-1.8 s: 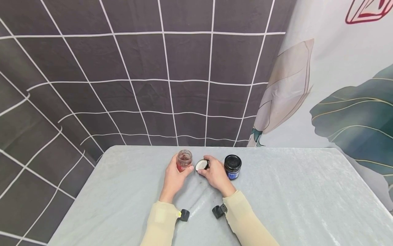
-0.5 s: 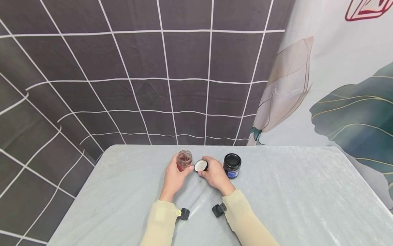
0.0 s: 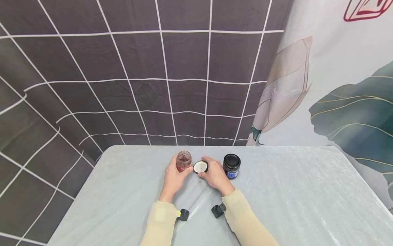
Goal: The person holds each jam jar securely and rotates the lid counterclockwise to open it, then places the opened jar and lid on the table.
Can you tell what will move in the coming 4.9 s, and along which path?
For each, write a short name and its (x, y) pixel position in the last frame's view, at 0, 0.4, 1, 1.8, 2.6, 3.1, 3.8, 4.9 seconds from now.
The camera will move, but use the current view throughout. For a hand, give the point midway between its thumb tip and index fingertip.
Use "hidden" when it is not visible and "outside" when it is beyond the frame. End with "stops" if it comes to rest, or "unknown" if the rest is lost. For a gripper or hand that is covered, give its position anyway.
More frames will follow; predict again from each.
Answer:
right hand: (203, 167) (203, 167) (204, 166) (203, 167) (202, 162) (203, 155) (207, 151) (214, 149)

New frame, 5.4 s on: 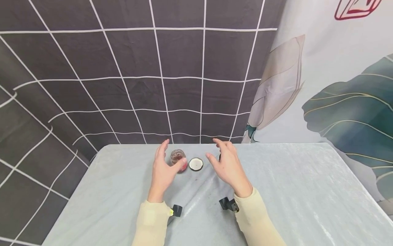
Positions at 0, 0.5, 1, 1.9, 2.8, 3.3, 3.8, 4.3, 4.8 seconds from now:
left hand: (179, 150) (183, 150) (188, 150) (200, 155) (211, 158) (215, 160) (221, 163) (225, 163) (226, 163)
right hand: (213, 147) (217, 148) (220, 147) (225, 147) (227, 147) (228, 148) stops

